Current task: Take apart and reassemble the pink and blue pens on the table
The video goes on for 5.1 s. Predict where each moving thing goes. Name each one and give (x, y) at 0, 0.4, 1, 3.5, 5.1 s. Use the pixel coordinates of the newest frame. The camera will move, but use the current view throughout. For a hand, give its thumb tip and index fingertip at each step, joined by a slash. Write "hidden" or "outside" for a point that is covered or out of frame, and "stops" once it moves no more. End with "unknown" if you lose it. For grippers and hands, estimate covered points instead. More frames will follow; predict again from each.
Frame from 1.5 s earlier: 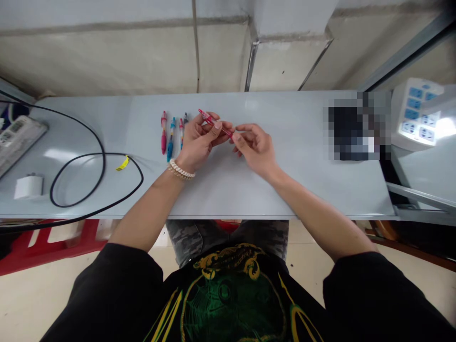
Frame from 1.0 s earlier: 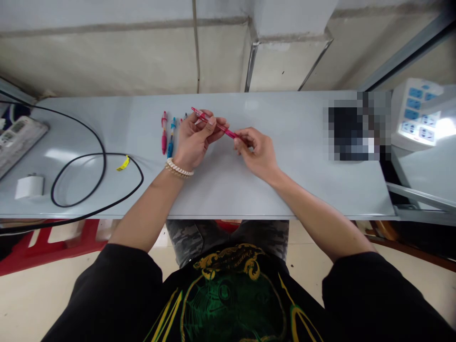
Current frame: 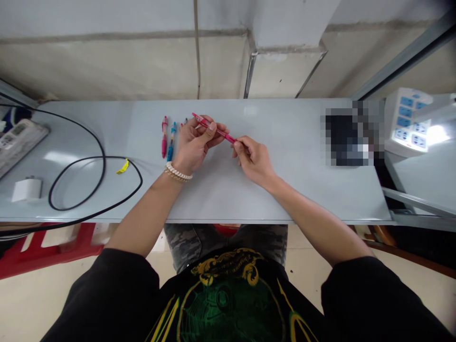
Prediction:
pink pen: (216, 130) (214, 133) (194, 143) hidden hidden
bunch of pink and blue pens: (172, 138) (172, 138) hidden (209, 159) (220, 161)
left hand: (220, 117)/(212, 124) (207, 108)/(210, 121) (173, 100)/(187, 124) (227, 153)/(218, 148) (247, 157)/(236, 147)
right hand: (232, 141)/(232, 149) (224, 148)/(227, 153) (228, 146)/(229, 155) (214, 169)/(211, 148) (203, 171)/(200, 156)

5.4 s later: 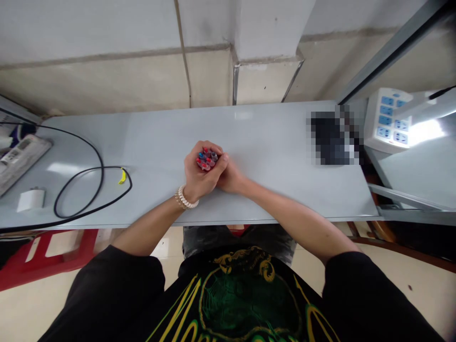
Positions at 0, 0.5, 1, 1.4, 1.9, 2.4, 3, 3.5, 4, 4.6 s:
left hand: (229, 155)/(220, 155) (230, 157)/(221, 157) (235, 163)/(223, 162) (228, 153)/(219, 157) (211, 129)/(203, 147) (216, 131)/(208, 146) (215, 128)/(206, 145) (216, 132)/(207, 146) (217, 129)/(204, 146) (212, 129)/(207, 144)

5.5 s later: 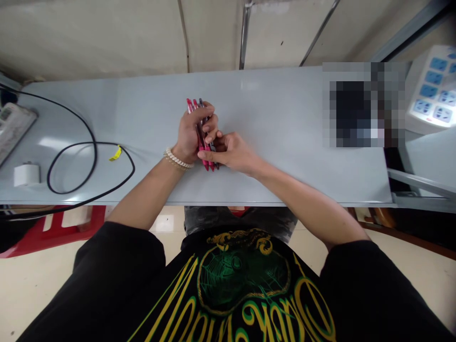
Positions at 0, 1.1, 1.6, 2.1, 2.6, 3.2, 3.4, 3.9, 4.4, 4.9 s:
left hand: (212, 106)/(203, 115) (218, 104)/(209, 117) (216, 104)/(207, 117) (216, 103)/(207, 113) (214, 103)/(206, 114) (215, 105)/(208, 116) (216, 106)/(209, 116) (222, 102)/(214, 119) (219, 104)/(211, 119) (197, 77)/(222, 104)
right hand: (192, 157)/(209, 155) (193, 161)/(213, 155) (196, 163)/(214, 155) (195, 161)/(213, 154) (197, 161)/(212, 155) (198, 166)/(213, 157) (197, 167)/(214, 156) (200, 169)/(206, 160) (195, 166)/(205, 157) (196, 158)/(203, 150)

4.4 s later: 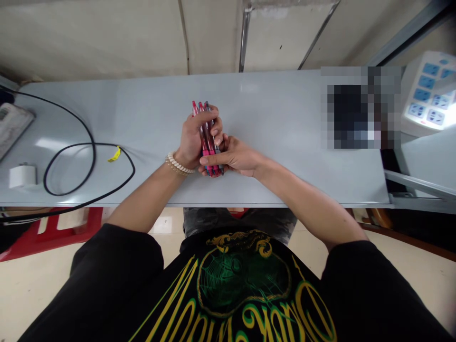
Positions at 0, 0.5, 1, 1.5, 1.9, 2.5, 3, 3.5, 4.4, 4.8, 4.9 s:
bunch of pink and blue pens: (207, 139) (210, 136) (225, 122) (227, 128) (226, 126) (229, 125) (230, 123) (230, 119) stops
left hand: (220, 105)/(212, 120) (198, 79)/(222, 106) (212, 93)/(224, 119) (230, 123)/(225, 127) (220, 123)/(215, 114) (224, 129)/(222, 125) (222, 128)/(214, 125) (214, 125)/(209, 120) (212, 130)/(214, 133) (216, 131)/(213, 133) (213, 130)/(213, 127)
right hand: (196, 167)/(205, 158) (196, 159)/(203, 152) (207, 139)/(217, 142) (213, 129)/(224, 144) (222, 129)/(238, 140) (230, 133)/(234, 128) (232, 133)/(236, 130) (241, 116)/(243, 122) (238, 121)/(236, 128) (230, 128)/(230, 136) (228, 130)/(229, 139)

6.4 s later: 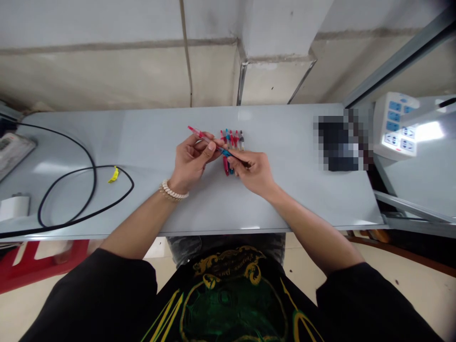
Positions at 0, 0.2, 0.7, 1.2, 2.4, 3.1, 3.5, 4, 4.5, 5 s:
clear pen barrel with pink clip: (206, 138) (205, 140) (202, 140) (206, 140) (192, 130) (187, 128) (185, 127) (192, 128) (196, 133) (164, 118)
blue pen grip with red refill: (225, 152) (225, 151) (225, 148) (230, 151) (225, 161) (229, 156) (228, 158) (227, 161) (227, 163) (225, 164)
small pink pen plunger: (191, 128) (191, 134) (187, 135) (191, 132) (179, 120) (174, 118) (172, 116) (179, 115) (197, 133) (194, 140)
left hand: (219, 145)/(213, 140) (218, 143)/(212, 143) (216, 141)/(210, 142) (220, 143)/(213, 143) (200, 126)/(197, 127) (193, 123)/(191, 125) (191, 124)/(190, 124) (204, 131)/(201, 130) (210, 139)/(207, 132) (170, 113)/(172, 115)
right hand: (226, 157)/(221, 159) (230, 156)/(222, 151) (229, 152)/(229, 153) (227, 153)/(225, 154) (218, 166)/(225, 165) (224, 158)/(228, 159) (223, 160)/(226, 160) (219, 162)/(226, 162) (220, 165)/(224, 165) (218, 168)/(223, 166)

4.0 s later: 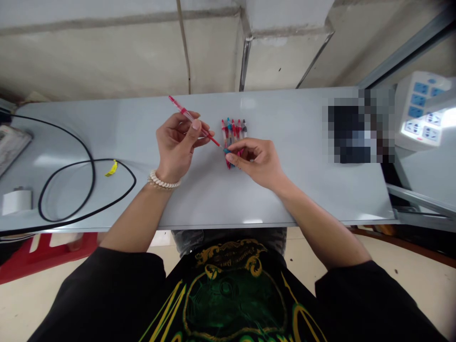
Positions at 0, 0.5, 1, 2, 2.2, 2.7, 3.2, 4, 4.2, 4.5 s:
clear pen barrel with pink clip: (190, 116) (194, 121) (159, 106) (195, 127) (190, 127) (196, 130) (185, 134) (200, 141) stops
blue pen grip with red refill: (229, 153) (229, 155) (226, 156) (229, 150) (223, 156) (224, 157) (224, 157) (218, 160) (218, 160) (217, 164)
small pink pen plunger: (174, 101) (195, 122) (193, 131) (203, 156) (203, 156) (203, 156) (203, 156) hidden hidden hidden
left hand: (203, 119)/(199, 119) (209, 128)/(206, 121) (165, 100)/(167, 102) (201, 122)/(196, 124) (199, 119)/(193, 124) (200, 131)/(195, 121) (197, 135)/(192, 142) (208, 148)/(204, 149) stops
right hand: (220, 154)/(227, 154) (221, 158)/(226, 157) (219, 161)/(225, 158) (224, 151)/(231, 149) (220, 156)/(228, 154) (220, 160)/(226, 158) (223, 160)/(227, 160) (220, 163)/(219, 164) (221, 163)/(219, 164) (219, 167)/(215, 166)

